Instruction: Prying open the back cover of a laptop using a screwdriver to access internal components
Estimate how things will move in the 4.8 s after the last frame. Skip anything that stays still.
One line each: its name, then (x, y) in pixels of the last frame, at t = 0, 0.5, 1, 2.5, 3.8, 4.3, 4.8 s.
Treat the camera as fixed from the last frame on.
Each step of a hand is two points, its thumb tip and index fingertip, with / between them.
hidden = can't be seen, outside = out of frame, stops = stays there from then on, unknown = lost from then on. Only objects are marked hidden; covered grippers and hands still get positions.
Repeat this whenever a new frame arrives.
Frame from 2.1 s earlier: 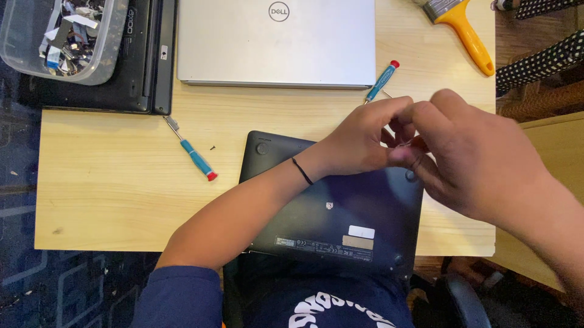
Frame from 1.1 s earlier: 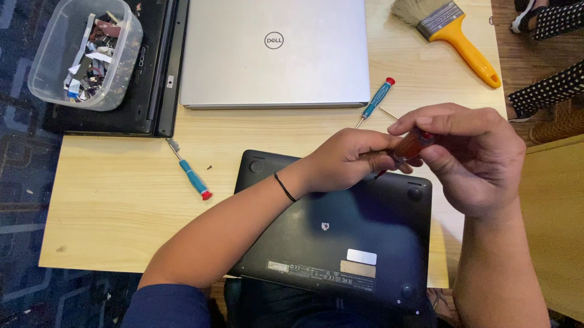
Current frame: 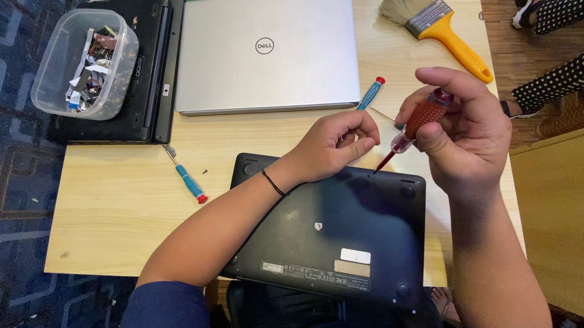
red-handled screwdriver: (415, 126) (398, 125) (422, 113) (513, 185) (507, 183) (511, 181) (510, 177)
left hand: (373, 143)/(373, 145) (372, 152)/(375, 153) (370, 178)/(373, 170) (278, 167)/(288, 156) (408, 201)/(418, 179) (408, 201)/(422, 183) (408, 200)/(424, 183)
right hand: (424, 130)/(423, 75) (404, 117)/(400, 76) (437, 100)/(439, 56) (518, 166)/(558, 166) (524, 176)/(551, 176) (530, 172)/(559, 172) (530, 163)/(559, 166)

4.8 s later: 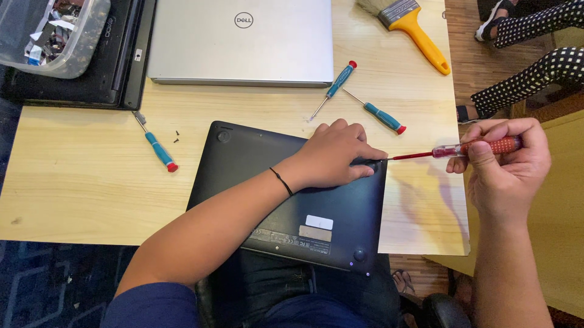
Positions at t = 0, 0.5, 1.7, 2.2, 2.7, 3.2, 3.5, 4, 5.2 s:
red-handled screwdriver: (456, 149) (425, 147) (402, 158) (425, 138) (411, 134) (410, 142) stops
left hand: (371, 173)/(386, 158) (370, 175)/(380, 150) (374, 178)/(389, 149) (409, 146)/(419, 145) (417, 163)/(414, 143) (418, 155)/(410, 140) (419, 165)/(396, 134) (420, 169)/(408, 145) (428, 162)/(417, 149)
right hand: (472, 136)/(494, 139) (440, 136)/(446, 139) (407, 147)/(424, 144) (413, 146)/(438, 116) (415, 135)/(444, 132) (420, 153)/(413, 126) (451, 151)/(433, 132) (420, 150)/(428, 144) (422, 146)/(431, 141)

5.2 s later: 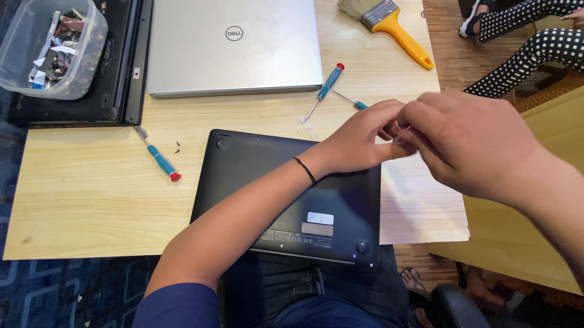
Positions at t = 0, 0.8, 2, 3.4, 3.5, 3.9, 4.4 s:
red-handled screwdriver: (400, 135) (401, 140) (406, 135) (398, 140) (403, 134) (427, 131) (458, 153)
left hand: (416, 149)/(405, 137) (398, 155)/(404, 142) (405, 148)/(407, 142) (409, 154)/(396, 144) (392, 148)/(400, 148) (405, 153)/(409, 127) (372, 153)/(372, 158)
right hand: (409, 134)/(417, 129) (439, 149)/(399, 140) (410, 120)/(407, 125) (423, 152)/(405, 141) (406, 148)/(410, 129) (436, 134)/(435, 123) (473, 147)/(488, 144)

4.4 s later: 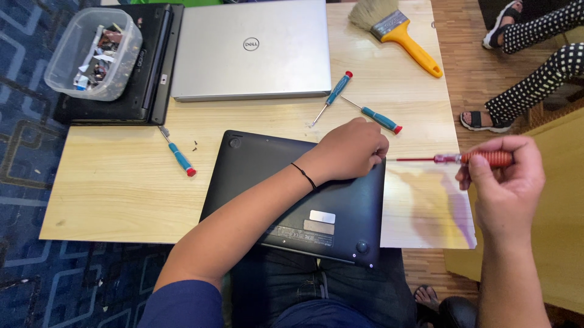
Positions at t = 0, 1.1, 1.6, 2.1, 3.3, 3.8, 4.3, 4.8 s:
red-handled screwdriver: (459, 159) (417, 245) hidden hidden (482, 227) (462, 225) stops
black laptop with white stickers: (292, 195) (292, 195) (296, 197) (297, 197) (303, 186) (303, 179) stops
left hand: (376, 157)/(375, 162) (381, 154)/(377, 154) (379, 151)/(368, 147) (365, 147)/(368, 150) (362, 237)/(373, 197) (365, 243)/(385, 200) (364, 236)/(383, 193) (365, 236)/(383, 193)
right hand: (474, 152)/(489, 150) (445, 229)/(439, 207) (348, 284)/(355, 225) (363, 269)/(361, 222) (501, 235)/(532, 212) (466, 229)/(499, 213) (466, 225)/(502, 215) (465, 222)/(499, 210)

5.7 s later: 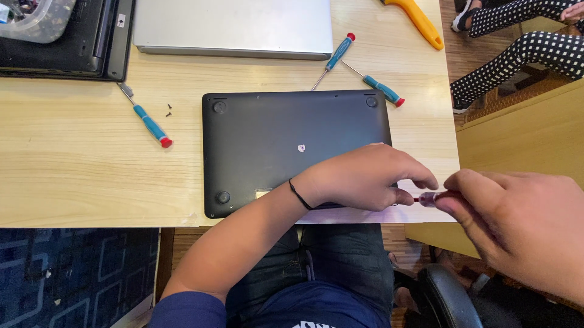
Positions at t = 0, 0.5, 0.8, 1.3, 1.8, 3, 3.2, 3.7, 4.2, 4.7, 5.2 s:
red-handled screwdriver: (436, 199) (443, 205) (438, 197) (454, 195) (450, 193) (423, 199) (406, 208) (358, 199) (346, 208) (340, 214) (339, 208)
black laptop with white stickers: (300, 151) (300, 151) (300, 151) (300, 151) (300, 151) (300, 151) (300, 151) (304, 150) (308, 148) (310, 147) (285, 146)
left hand: (410, 204)/(432, 192) (431, 206)/(436, 206) (444, 220)/(425, 190) (447, 222)/(442, 194) (373, 185)/(394, 164) (415, 224)/(411, 188) (341, 144)/(351, 131) (271, 82)/(269, 78) (287, 100)/(286, 92) (295, 100)/(293, 93) (315, 139)/(317, 138)
right hand: (443, 202)/(458, 198) (430, 232)/(441, 203) (470, 204)/(455, 197) (449, 205)/(453, 190) (459, 200)/(452, 182) (446, 221)/(428, 190) (414, 230)/(401, 197) (369, 213)/(357, 194) (370, 236)/(339, 214) (366, 232)/(333, 219) (344, 214)/(354, 213)

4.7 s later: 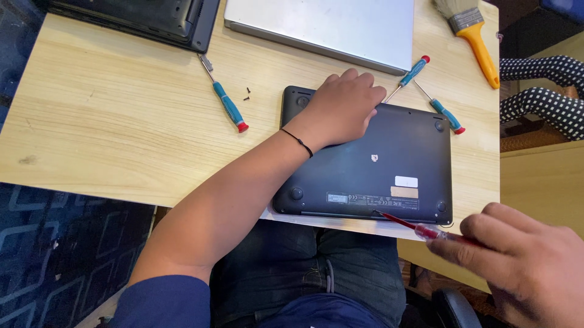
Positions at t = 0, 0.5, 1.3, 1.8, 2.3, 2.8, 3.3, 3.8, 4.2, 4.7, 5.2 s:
red-handled screwdriver: (438, 235) (425, 227) (431, 228) (437, 227) (443, 217) (437, 205) (424, 215) (430, 219) (425, 217) (418, 226) (425, 227)
left hand: (371, 111)/(370, 104) (414, 157)/(418, 157) (412, 244)/(427, 217) (417, 240)/(433, 226) (417, 227)/(431, 218) (426, 223)/(432, 222) (414, 228)/(422, 232) (411, 239)/(424, 242) (410, 237)/(418, 220) (414, 250)/(416, 221) (417, 232)/(427, 230)
right hand: (468, 257)/(429, 239) (436, 235)/(440, 235) (433, 243)/(425, 212) (421, 251)/(415, 250) (436, 247)/(426, 222) (441, 261)/(427, 220) (440, 273)/(411, 220) (433, 246)/(422, 222) (431, 228)/(432, 213) (425, 247)/(421, 221) (419, 248)/(422, 222)

